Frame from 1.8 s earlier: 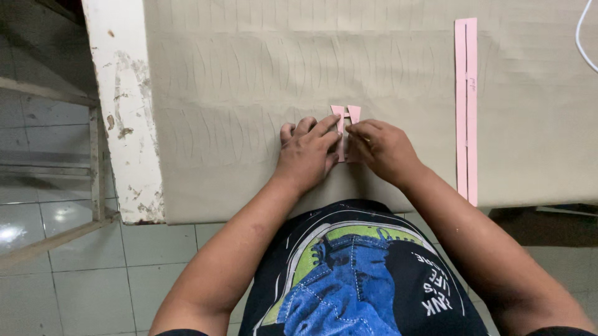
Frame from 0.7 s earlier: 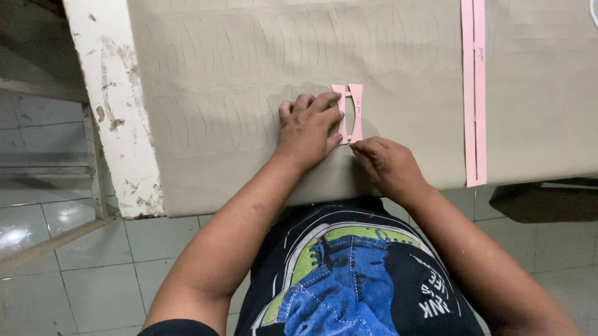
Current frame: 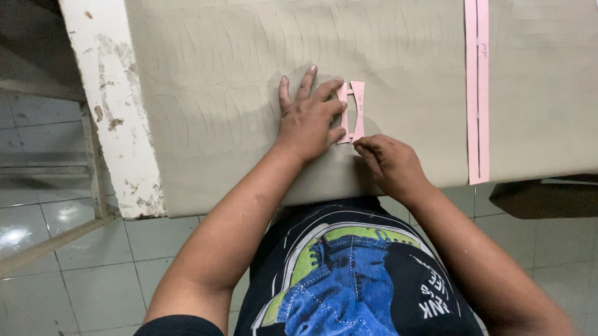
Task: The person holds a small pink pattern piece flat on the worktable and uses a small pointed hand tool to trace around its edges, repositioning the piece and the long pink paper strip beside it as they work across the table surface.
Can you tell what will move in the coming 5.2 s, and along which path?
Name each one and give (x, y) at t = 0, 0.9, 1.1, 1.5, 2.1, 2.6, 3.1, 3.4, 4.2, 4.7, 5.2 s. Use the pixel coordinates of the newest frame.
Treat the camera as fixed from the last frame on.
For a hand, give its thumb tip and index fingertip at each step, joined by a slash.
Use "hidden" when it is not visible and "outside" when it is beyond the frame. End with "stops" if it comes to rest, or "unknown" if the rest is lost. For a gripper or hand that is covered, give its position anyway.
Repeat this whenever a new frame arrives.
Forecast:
thin yellow pointed tracing tool: (362, 147) (349, 140) (356, 140) (352, 112) (362, 98) (349, 88) (378, 79) (372, 84) (369, 114) (371, 136) (375, 143)
left hand: (341, 136)/(343, 113) (342, 132)/(343, 112) (339, 143)/(343, 107) (342, 145)/(343, 80) (338, 147)/(342, 94) (339, 144)/(339, 122) (338, 139)/(342, 108) (338, 135)/(353, 97) (339, 135)/(354, 100) stops
right hand: (360, 151)/(360, 145) (347, 147)/(345, 139) (354, 142)/(355, 137) (349, 118)/(348, 112) (357, 96)/(356, 91) (343, 90)/(342, 85) (366, 78)/(365, 77) (365, 87)/(363, 81) (368, 121)/(367, 116) (371, 138)/(370, 134) (375, 147)/(374, 142)

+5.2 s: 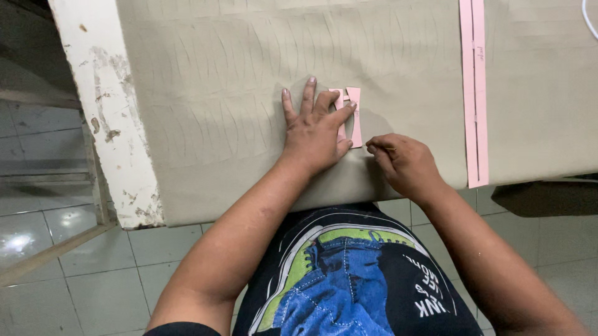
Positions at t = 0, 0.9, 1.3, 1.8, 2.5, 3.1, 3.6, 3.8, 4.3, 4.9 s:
thin yellow pointed tracing tool: (373, 147) (362, 153) (361, 149) (363, 149) (365, 121) (374, 96) (368, 86) (373, 91) (371, 145) (371, 120)
left hand: (347, 147)/(354, 107) (338, 139)/(352, 107) (341, 140)/(353, 108) (341, 142)/(351, 107) (342, 142)/(342, 107) (342, 142)/(350, 107) (340, 139)/(354, 108) (340, 137)/(355, 110) (343, 143)/(355, 110) (337, 143)/(330, 94)
right hand: (373, 151)/(372, 146) (359, 158)/(358, 150) (358, 154)/(356, 147) (360, 152)/(359, 146) (360, 124)/(361, 120) (361, 98)/(362, 93) (360, 85)/(359, 82) (363, 91)/(363, 87) (370, 146)/(369, 142) (362, 126)/(361, 126)

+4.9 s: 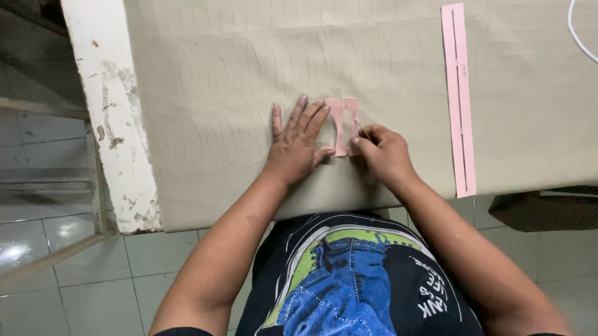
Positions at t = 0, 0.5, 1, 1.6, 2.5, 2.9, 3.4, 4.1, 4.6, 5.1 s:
small pink pattern piece: (344, 127) (366, 128) (365, 127) (364, 127) (363, 128) (363, 127) (376, 135) (365, 128) stops
thin yellow pointed tracing tool: (364, 133) (392, 130) (392, 131) (387, 132) (385, 133) (388, 130) (391, 120) (380, 106) (372, 111) (388, 147)
left hand: (332, 154)/(326, 107) (352, 151)/(350, 118) (354, 150)/(353, 115) (335, 143)/(352, 116) (342, 144)/(352, 115) (333, 143)/(351, 117) (336, 134)/(339, 114) (351, 147)/(353, 115) (345, 141)/(353, 115) (345, 142)/(355, 116)
right hand: (356, 138)/(356, 138) (381, 139)/(381, 135) (379, 138)/(379, 134) (377, 139)/(378, 136) (374, 141)/(378, 139) (372, 140)/(378, 136) (393, 122)/(387, 120) (372, 116)/(378, 105) (368, 116)/(377, 104) (377, 158)/(380, 136)

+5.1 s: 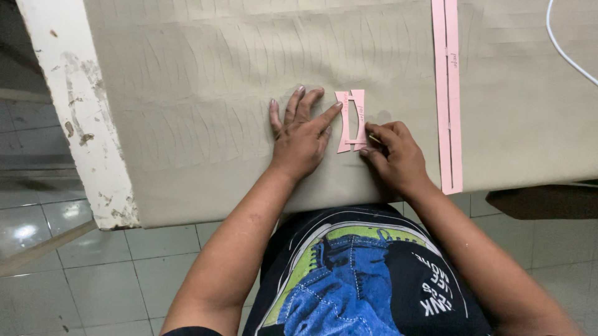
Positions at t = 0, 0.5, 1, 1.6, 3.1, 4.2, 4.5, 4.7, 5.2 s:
thin yellow pointed tracing tool: (375, 139) (371, 142) (376, 125) (352, 114) (370, 89) (363, 142) (362, 128) (369, 138) (368, 152)
left hand: (331, 133)/(341, 106) (341, 150)/(339, 105) (340, 148)/(345, 130) (350, 151)/(350, 131) (343, 142)/(348, 127) (341, 144)/(341, 133) (341, 143)/(346, 118) (343, 145)/(346, 120) (340, 143)/(343, 125)
right hand: (363, 151)/(367, 128) (360, 150)/(364, 126) (371, 126)/(367, 116) (349, 115)/(350, 112) (363, 92)/(361, 87) (360, 142)/(358, 137) (360, 132)/(358, 126) (366, 144)/(364, 139) (366, 157)/(361, 148)

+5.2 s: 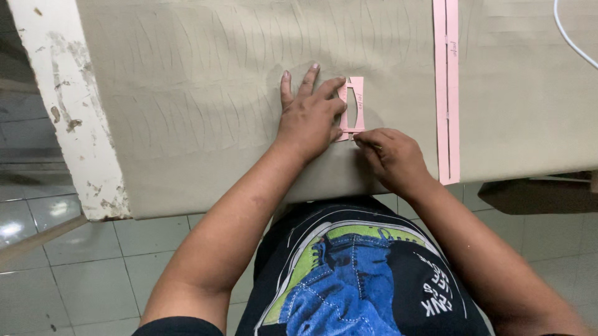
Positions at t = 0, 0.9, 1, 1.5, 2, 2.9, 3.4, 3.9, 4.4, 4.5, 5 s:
thin yellow pointed tracing tool: (365, 143) (351, 147) (347, 146) (355, 144) (355, 102) (367, 93) (381, 78) (363, 86) (379, 83) (376, 88) (372, 99)
left hand: (337, 134)/(341, 116) (340, 129)/(339, 120) (340, 128)/(340, 119) (341, 137)/(340, 117) (344, 143)/(341, 76) (343, 141)/(344, 103) stops
right hand: (363, 148)/(359, 139) (352, 152)/(349, 144) (348, 152)/(344, 144) (353, 148)/(351, 140) (350, 106)/(348, 101) (355, 96)/(353, 90) (367, 79)/(365, 75) (359, 86)/(358, 82) (366, 86)/(366, 81) (364, 89)/(364, 83) (365, 103)/(362, 97)

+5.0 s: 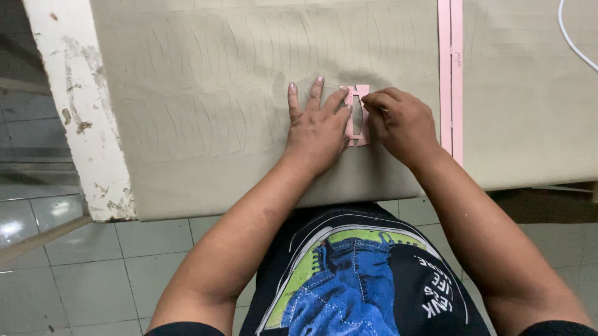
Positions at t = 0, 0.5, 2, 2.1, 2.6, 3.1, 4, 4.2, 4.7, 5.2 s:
thin yellow pointed tracing tool: (377, 106) (374, 103) (376, 160) (380, 154) (388, 153) (381, 129) (388, 93) (392, 90) (380, 90) (384, 87)
left hand: (347, 142)/(348, 107) (346, 141)/(348, 105) (349, 137)/(362, 116) stops
right hand: (370, 111)/(367, 105) (366, 104)/(368, 102) (367, 159)/(365, 151) (375, 156)/(373, 149) (380, 151)/(379, 146) (373, 129)/(371, 121) (375, 91)/(377, 87) (379, 88)/(378, 83) (367, 90)/(366, 85) (374, 86)/(374, 85)

